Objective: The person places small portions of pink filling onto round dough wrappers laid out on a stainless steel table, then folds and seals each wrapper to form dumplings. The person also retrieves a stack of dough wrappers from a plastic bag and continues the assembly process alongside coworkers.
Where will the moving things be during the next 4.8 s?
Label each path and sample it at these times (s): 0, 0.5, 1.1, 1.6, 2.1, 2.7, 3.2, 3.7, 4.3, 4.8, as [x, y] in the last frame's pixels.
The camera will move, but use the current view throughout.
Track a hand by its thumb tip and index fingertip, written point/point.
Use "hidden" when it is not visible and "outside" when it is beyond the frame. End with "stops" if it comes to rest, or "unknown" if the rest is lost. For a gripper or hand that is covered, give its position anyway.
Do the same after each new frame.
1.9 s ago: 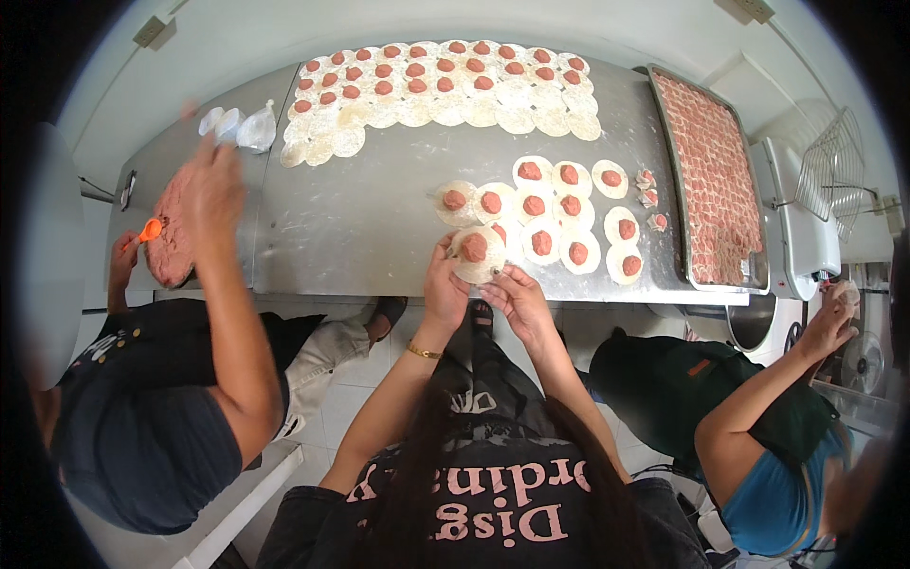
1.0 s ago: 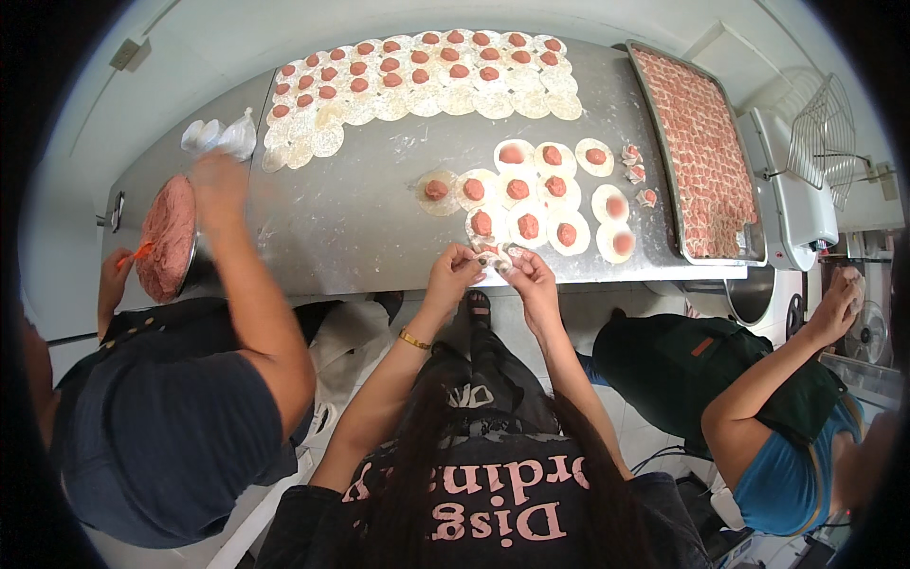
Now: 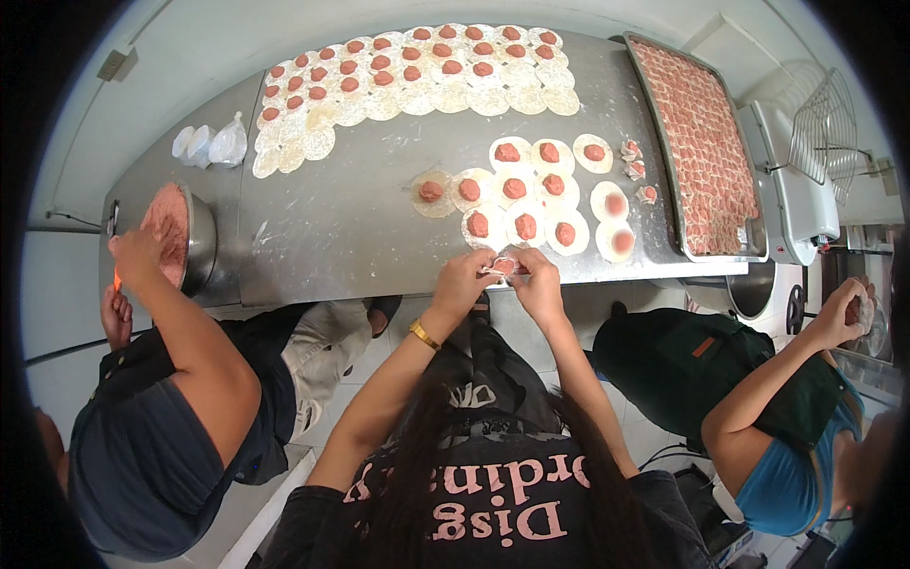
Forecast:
dumpling wrapper with pink filling: [503, 266] [502, 265] [502, 261] [509, 262] [510, 262] [655, 223] stops
dumpling wrapper with pink filling: [429, 191] [429, 191] [429, 191] [429, 191] [429, 191] [432, 192] [480, 253] [492, 265] [492, 262] [509, 263]
left hand: [499, 276]/[492, 259] [502, 275]/[490, 262] [502, 274]/[491, 259] [505, 269]/[498, 258] [499, 267]/[497, 255] [415, 208]/[407, 201] [455, 254]/[464, 237] [469, 267]/[482, 246] [481, 269]/[477, 263] [495, 271]/[491, 257]
right hand: [514, 273]/[509, 255] [515, 274]/[507, 254] [522, 272]/[515, 249] [523, 273]/[514, 249] [525, 269]/[518, 246] [655, 234]/[669, 216] [511, 251]/[501, 248] [512, 270]/[510, 255] [508, 272]/[508, 259] [517, 277]/[517, 255]

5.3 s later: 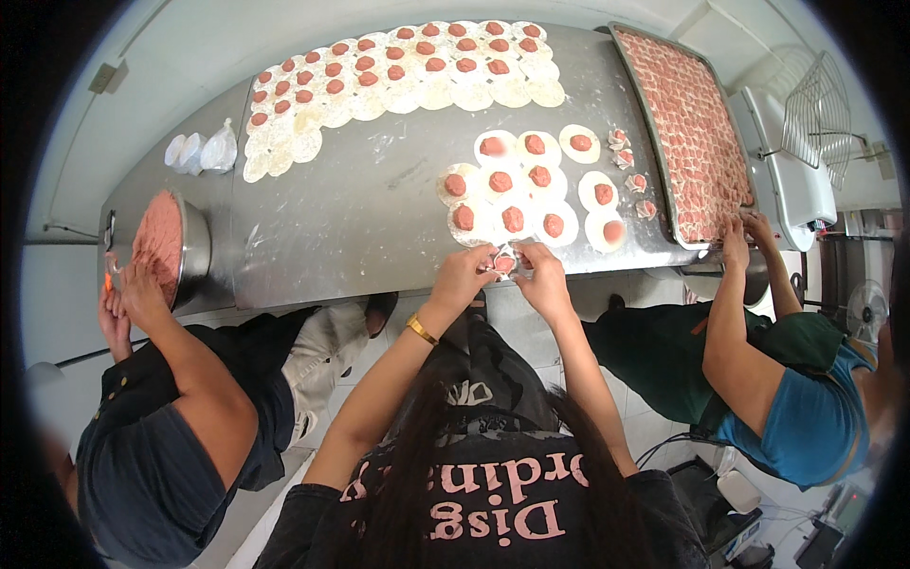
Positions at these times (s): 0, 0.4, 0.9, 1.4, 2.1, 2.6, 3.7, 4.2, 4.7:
dumpling wrapper with pink filling: [503, 263] [508, 261] [508, 258] [494, 248] [643, 213] stops
dumpling wrapper with pink filling: [464, 218] [464, 218] [464, 218] [464, 218] [465, 215] [490, 250] stops
left hand: [499, 274]/[493, 255] [501, 271]/[490, 259] [501, 269]/[492, 258] [480, 262]/[471, 253] [457, 235]/[449, 231] [472, 253]/[481, 236] [475, 254]/[482, 243] [483, 259]/[484, 249] [478, 265]/[475, 252]
right hand: [520, 271]/[513, 249] [519, 267]/[512, 245] [518, 267]/[510, 241] [510, 270]/[497, 243] [634, 219]/[651, 201] [512, 255]/[507, 250] [518, 256]/[511, 252] [512, 268]/[512, 254] [511, 266]/[513, 249]

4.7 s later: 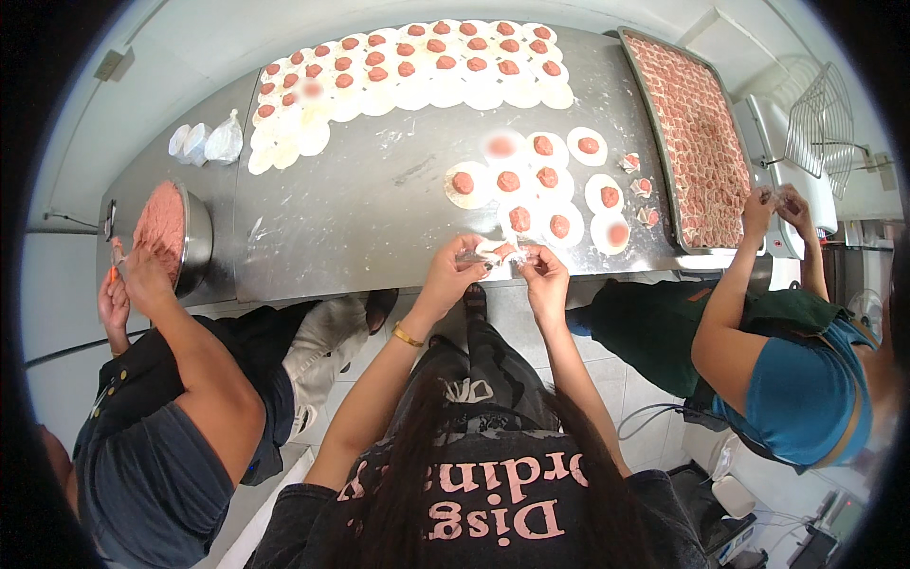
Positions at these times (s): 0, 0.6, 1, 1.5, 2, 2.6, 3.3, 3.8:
dumpling wrapper with pink filling: [502, 252] [506, 256] [508, 257] [506, 255] [506, 253] [491, 250] [650, 250] [643, 242]
dumpling wrapper with pink filling: [464, 184] [464, 184] [464, 184] [464, 184] [464, 184] [464, 184] [450, 183] [462, 226]
left hand: [484, 264]/[481, 251] [498, 271]/[493, 251] [499, 270]/[494, 251] [498, 271]/[492, 252] [501, 265]/[495, 246] [485, 257]/[481, 243] [440, 188]/[438, 181] [447, 231]/[457, 213]
right hand: [516, 266]/[519, 249] [519, 263]/[513, 239] [517, 268]/[511, 247] [517, 264]/[511, 240] [513, 259]/[510, 237] [513, 265]/[499, 240] [646, 248]/[657, 241] [488, 230]/[484, 223]

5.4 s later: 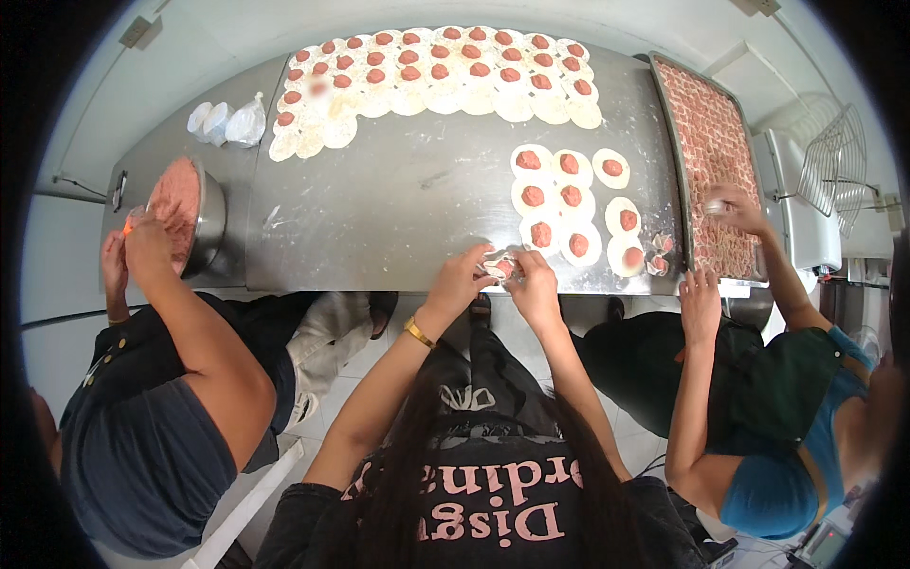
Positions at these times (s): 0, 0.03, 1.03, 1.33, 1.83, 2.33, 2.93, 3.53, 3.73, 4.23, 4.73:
dumpling wrapper with pink filling: [500, 266] [501, 266] [505, 263] [508, 263] [506, 263] [632, 220] [658, 199] stops
dumpling wrapper with pink filling: [532, 196] [532, 196] [532, 196] [532, 196] [532, 196] [532, 196] [490, 207] [483, 251] [485, 250] stops
left hand: [495, 277]/[490, 255] [495, 278]/[490, 257] [503, 273]/[493, 257] [507, 272]/[495, 261] [500, 271]/[492, 261] [508, 200]/[499, 193] [470, 210]/[474, 198] [468, 259]/[473, 242] [470, 259]/[468, 251] [476, 264]/[469, 253] [487, 268]/[476, 253]
right hand: [515, 273]/[513, 255] [514, 273]/[512, 255] [517, 270]/[512, 251] [519, 269]/[512, 248] [517, 274]/[505, 246] [616, 221]/[622, 208] [548, 225]/[549, 212] [496, 259]/[493, 247] [496, 257]/[496, 243] [497, 260]/[496, 240] [504, 261]/[498, 236]

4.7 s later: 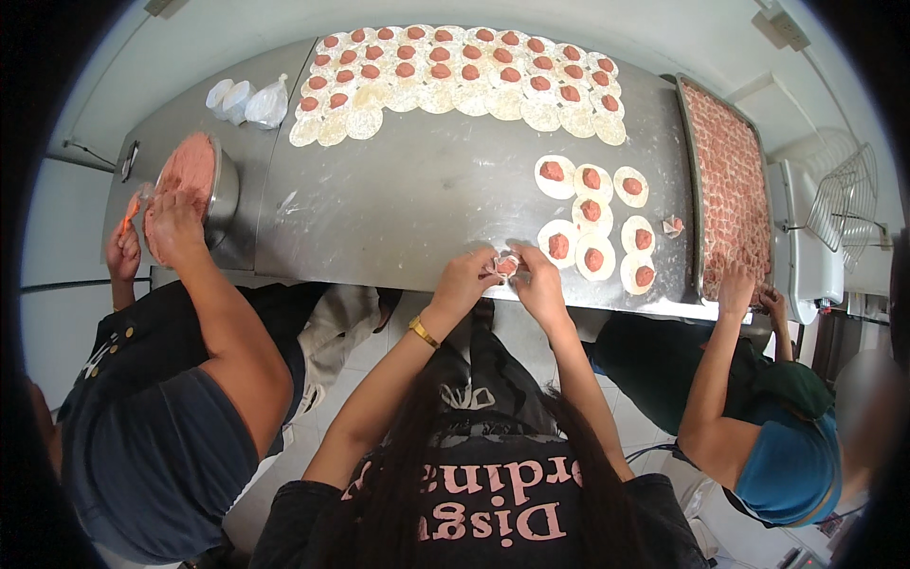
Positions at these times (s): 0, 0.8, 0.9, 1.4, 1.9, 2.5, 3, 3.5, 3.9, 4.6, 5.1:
dumpling wrapper with pink filling: [506, 266] [503, 267] [504, 269] [509, 269] [504, 270] [680, 236] stops
dumpling wrapper with pink filling: [552, 171] [552, 171] [552, 171] [552, 171] [552, 171] [554, 171] [513, 211] [476, 257] [478, 266] [488, 263] [500, 268]
left hand: [501, 278]/[491, 263] [504, 280]/[495, 259] [504, 282]/[496, 262] [504, 281]/[498, 266] [495, 273]/[489, 262] [537, 188]/[527, 176] [490, 204]/[499, 194] [455, 260]/[464, 239] [460, 265]/[465, 250] [477, 275]/[473, 261] [494, 279]/[487, 258]
right hand: [518, 273]/[514, 247] [516, 275]/[508, 258] [519, 273]/[511, 257] [518, 275]/[511, 255] [515, 280]/[506, 257] [675, 241]/[682, 230] [560, 216]/[555, 208] [501, 255]/[495, 251] [494, 272]/[493, 257] [502, 272]/[503, 254] [512, 277]/[506, 253]

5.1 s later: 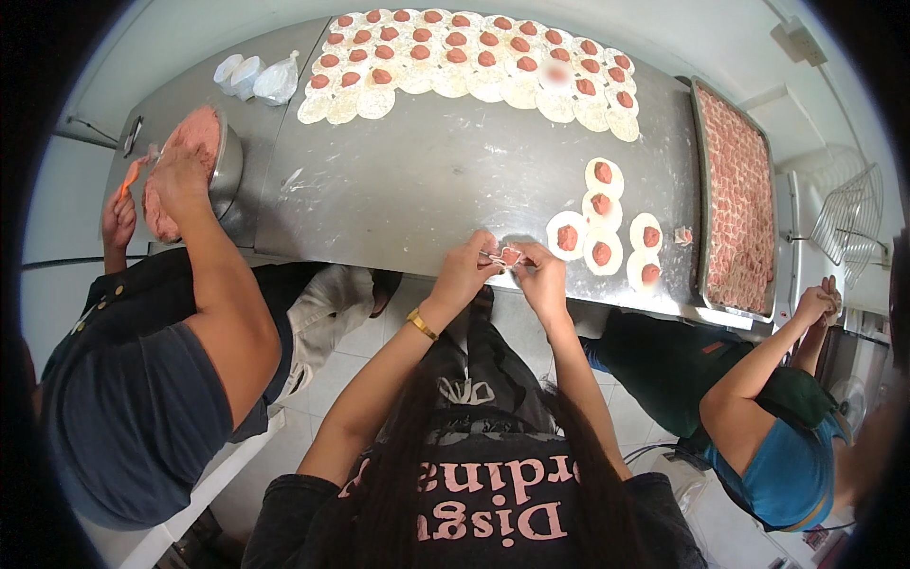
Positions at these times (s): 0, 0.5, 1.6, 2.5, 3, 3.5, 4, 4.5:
dumpling wrapper with pink filling: [509, 256] [510, 260] [521, 255] [591, 243] [685, 279] [680, 280] [680, 280] hidden
left hand: [500, 267]/[494, 246] [510, 271]/[500, 258] [510, 261]/[501, 253] [531, 255]/[529, 238] [510, 256]/[504, 239] [365, 423]/[356, 416] [349, 487]/[341, 487] [374, 505]/[365, 506]
right hand: [518, 266]/[513, 242] [522, 266]/[516, 246] [528, 261]/[525, 238] [578, 264]/[585, 244] [678, 271]/[694, 260] [428, 296]/[427, 275] [330, 117]/[347, 84] [280, 110]/[279, 66]

